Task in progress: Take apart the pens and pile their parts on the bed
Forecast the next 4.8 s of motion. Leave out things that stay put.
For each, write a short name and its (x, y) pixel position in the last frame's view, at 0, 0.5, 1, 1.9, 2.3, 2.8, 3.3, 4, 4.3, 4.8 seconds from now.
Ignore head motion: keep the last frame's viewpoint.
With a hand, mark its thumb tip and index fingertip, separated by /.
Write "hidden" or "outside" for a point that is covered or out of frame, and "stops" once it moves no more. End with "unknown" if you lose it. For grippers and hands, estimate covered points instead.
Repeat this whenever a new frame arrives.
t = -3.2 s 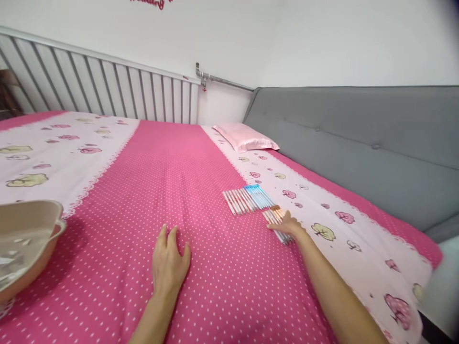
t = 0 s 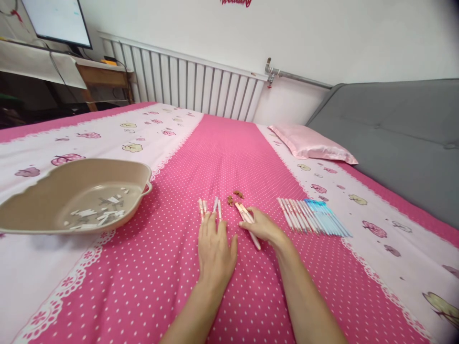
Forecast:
peach pen with brown top: (249, 226) (245, 233) (243, 226) (238, 211) stops
peach pen with brown top: hidden (258, 220) (264, 235) stops
left hand: (232, 235)/(228, 224) (240, 239)/(236, 232) (242, 238)/(239, 231) (228, 227)/(227, 223) (230, 226)/(231, 226) (234, 227)/(229, 219) (227, 223)/(231, 230) (225, 222)/(233, 236) (235, 226)/(228, 219) (226, 221)/(229, 237)
right hand: (240, 224)/(245, 214) (252, 215)/(260, 208) unknown

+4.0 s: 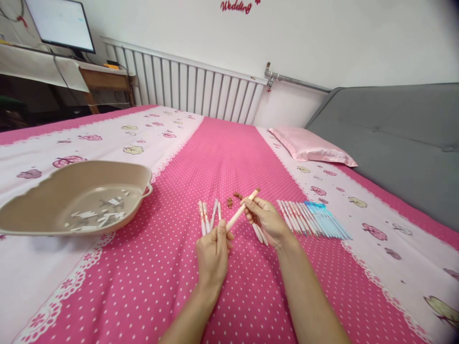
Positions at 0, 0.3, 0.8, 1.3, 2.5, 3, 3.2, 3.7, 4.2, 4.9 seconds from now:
peach pen with brown top: (241, 210) (240, 211) (240, 212) (240, 214) (232, 228) hidden hidden hidden (232, 230) (232, 230)
peach pen with brown top: (257, 233) (257, 233) (257, 233) (257, 233) (254, 221) (240, 211) stops
left hand: (224, 224)/(233, 238) (235, 228)/(228, 221) (226, 223)/(229, 239) (232, 226)/(232, 241) (231, 233)/(225, 243) (240, 234)/(234, 225) (233, 231)/(232, 227) (234, 225)/(243, 233) (232, 223)/(231, 224) (232, 224)/(231, 225)
right hand: (245, 200)/(241, 203) (246, 199)/(242, 203) (259, 191)/(257, 199) (250, 198)/(251, 203) (255, 224)/(257, 220) (239, 212)/(239, 209) (238, 210)/(239, 209) (243, 205)/(239, 205) (244, 205)/(240, 201) (244, 203)/(240, 200)

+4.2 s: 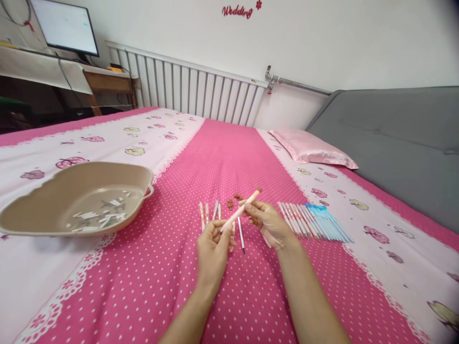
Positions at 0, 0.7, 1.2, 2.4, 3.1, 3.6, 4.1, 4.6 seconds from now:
peach pen with brown top: (240, 210) (240, 210) (241, 210) (236, 234) stops
peach pen with brown top: hidden hidden hidden (258, 221) (240, 215) (242, 213) stops
left hand: (233, 225)/(232, 226) (233, 225)/(232, 227) (221, 221)/(233, 241) (232, 235)/(230, 234) (238, 234)/(235, 234) (236, 225)/(241, 230) (229, 222)/(238, 237) (237, 226)/(233, 228)
right hand: (245, 207)/(240, 203) (244, 205)/(240, 202) (251, 199)/(246, 196) (255, 222)/(258, 219) (238, 210)/(239, 212) (246, 204)/(241, 203) stops

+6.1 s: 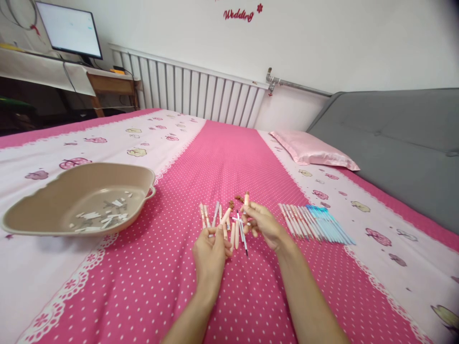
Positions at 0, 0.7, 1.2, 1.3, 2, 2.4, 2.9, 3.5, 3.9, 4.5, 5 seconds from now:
peach pen with brown top: (224, 219) (237, 231) hidden hidden hidden hidden hidden hidden hidden hidden hidden
peach pen with brown top: hidden (265, 226) (245, 219) (242, 220) (243, 212) (244, 210) (243, 211) (234, 215) (235, 216) (209, 210) (215, 210)
left hand: (224, 225)/(224, 233) (240, 238)/(229, 235) (250, 241)/(239, 237) (245, 239)/(237, 238) (231, 223)/(239, 235) (232, 223)/(235, 235) (223, 221)/(233, 241) (215, 216)/(222, 238) (219, 214)/(224, 237) (202, 214)/(206, 230) (212, 215)/(214, 227)
right hand: (244, 206)/(242, 211) (256, 217)/(263, 222) (245, 212)/(245, 213) (242, 214)/(242, 213) (246, 209)/(241, 205) (246, 207)/(242, 203) (253, 201)/(249, 198) (255, 197)/(250, 196) (258, 195)/(255, 195) (259, 195)/(257, 199) (243, 217)/(247, 228)

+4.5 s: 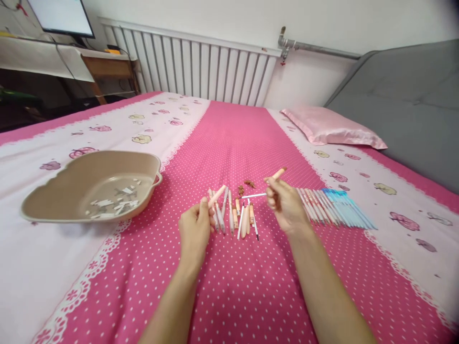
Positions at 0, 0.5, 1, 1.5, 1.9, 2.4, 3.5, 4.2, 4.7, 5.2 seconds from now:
peach pen with brown top: (217, 197) (221, 200) (240, 216) (256, 217) stops
pale pink patterned pen: (230, 209) (230, 209) (230, 209) (230, 209) (231, 213) (230, 212) (258, 190) (261, 189) (259, 190) (257, 193)
bunch of pink and white pens: (218, 210) (218, 210) (218, 210) (216, 201) (218, 201) (223, 202) (223, 189) (199, 192) (197, 195) (206, 194)
left hand: (209, 200)/(215, 216) (220, 201)/(222, 213) (249, 217)/(244, 224) (231, 223)/(216, 213) (229, 225)/(217, 208) (227, 226)/(219, 219) (231, 202)/(231, 205) (218, 197)/(211, 217) (218, 198)/(222, 198) (234, 204)/(229, 200)
right hand: (271, 179)/(269, 183) (253, 203)/(258, 213) (248, 199)/(253, 215) (255, 202)/(268, 217) (253, 203)/(264, 218) (254, 202)/(262, 204) (261, 185)/(259, 189) (265, 182)/(261, 186) (262, 184)/(259, 187) (255, 187)/(252, 191)

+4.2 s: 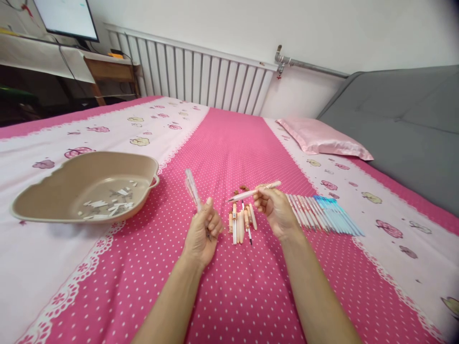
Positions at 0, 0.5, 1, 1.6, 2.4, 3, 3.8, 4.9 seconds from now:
pale pink patterned pen: (255, 192) (252, 194) (250, 196) stops
bunch of pink and white pens: (196, 194) (193, 198) (203, 197) (214, 199) (212, 198) (206, 197) stops
left hand: (214, 200)/(207, 220) (214, 201)/(218, 201) (229, 207)/(224, 203) (231, 208)/(229, 212) (235, 210)/(231, 206) (226, 204)/(227, 213) (225, 204)/(227, 214) (226, 205)/(221, 212)
right hand: (259, 187)/(256, 190) (257, 189)/(253, 191) (250, 191)/(247, 196) (244, 195)/(243, 199) (247, 194)/(249, 194) (247, 193)/(244, 195) (249, 194)/(246, 193) (245, 194)/(246, 197)

